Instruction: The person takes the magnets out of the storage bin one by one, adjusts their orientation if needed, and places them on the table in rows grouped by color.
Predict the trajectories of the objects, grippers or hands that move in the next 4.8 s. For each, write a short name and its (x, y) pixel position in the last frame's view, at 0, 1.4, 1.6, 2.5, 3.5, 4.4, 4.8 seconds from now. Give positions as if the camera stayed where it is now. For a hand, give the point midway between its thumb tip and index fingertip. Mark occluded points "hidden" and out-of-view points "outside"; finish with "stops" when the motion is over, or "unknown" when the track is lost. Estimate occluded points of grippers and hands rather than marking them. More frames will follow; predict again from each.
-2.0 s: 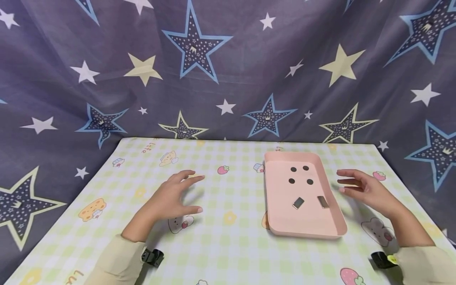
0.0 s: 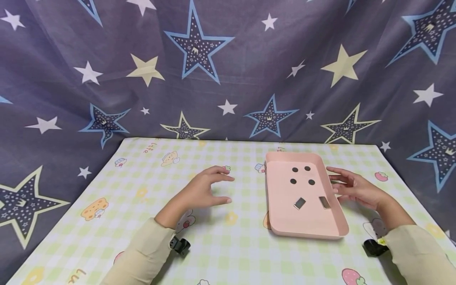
left hand: (227, 189) (247, 188) (251, 189) (261, 185) (281, 181) (299, 182) (301, 178)

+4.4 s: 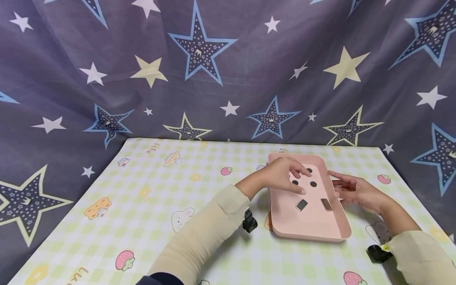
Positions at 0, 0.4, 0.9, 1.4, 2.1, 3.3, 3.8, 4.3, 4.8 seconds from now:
small black round magnet: (295, 183) (295, 183) (295, 183) (295, 183) (296, 183) (302, 181) (302, 175) (297, 172) (287, 173)
left hand: (301, 183) (303, 179) (303, 173) (297, 168) (292, 181) (296, 179) (295, 173) (290, 172) (282, 171)

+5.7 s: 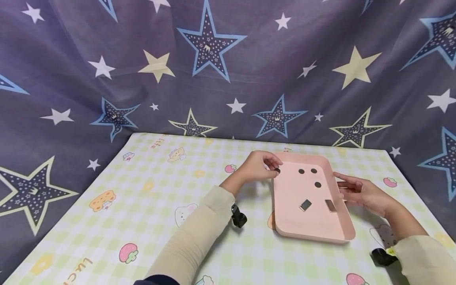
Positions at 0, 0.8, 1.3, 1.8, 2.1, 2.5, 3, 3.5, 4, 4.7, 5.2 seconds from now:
small black round magnet: (278, 170) (265, 170) (255, 174) (253, 178) stops
left hand: (273, 169) (260, 170) (251, 174) (247, 177) (247, 177) (248, 176) (253, 172) (263, 167) (274, 165) (290, 169) (296, 170)

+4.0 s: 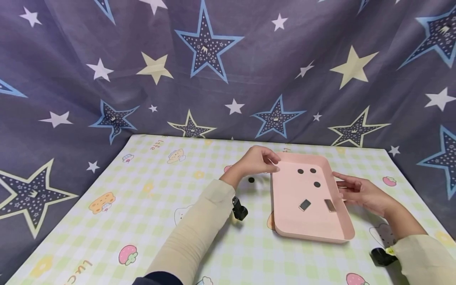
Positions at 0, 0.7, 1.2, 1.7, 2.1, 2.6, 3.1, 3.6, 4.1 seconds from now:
left hand: (273, 165) (288, 169) (295, 170) (304, 172) (308, 179) (311, 182) (311, 188) (313, 187) (314, 183)

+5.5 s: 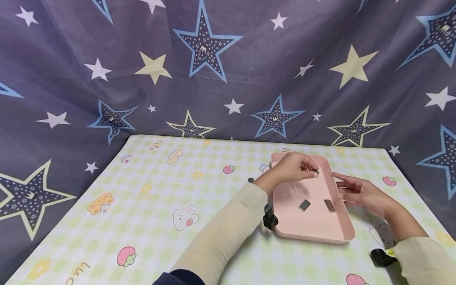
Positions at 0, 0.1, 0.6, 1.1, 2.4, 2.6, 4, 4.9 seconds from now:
small black round magnet: (315, 170) (314, 170) (307, 171) (299, 172) (262, 174) (258, 173) (236, 177) (236, 178)
left hand: (310, 172) (309, 172) (302, 173) (293, 174) (259, 175) (254, 174) (231, 178) (233, 175)

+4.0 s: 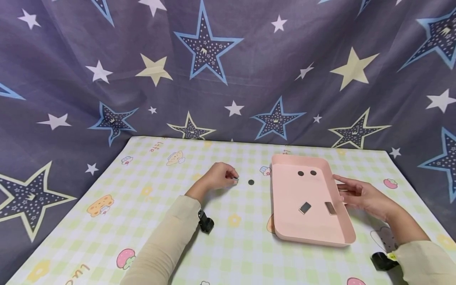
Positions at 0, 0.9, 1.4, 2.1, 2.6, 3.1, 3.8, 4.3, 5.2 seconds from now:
left hand: (231, 180) (233, 176) (235, 169) (248, 166) (259, 166) (271, 168) (288, 165) (295, 161) (300, 162)

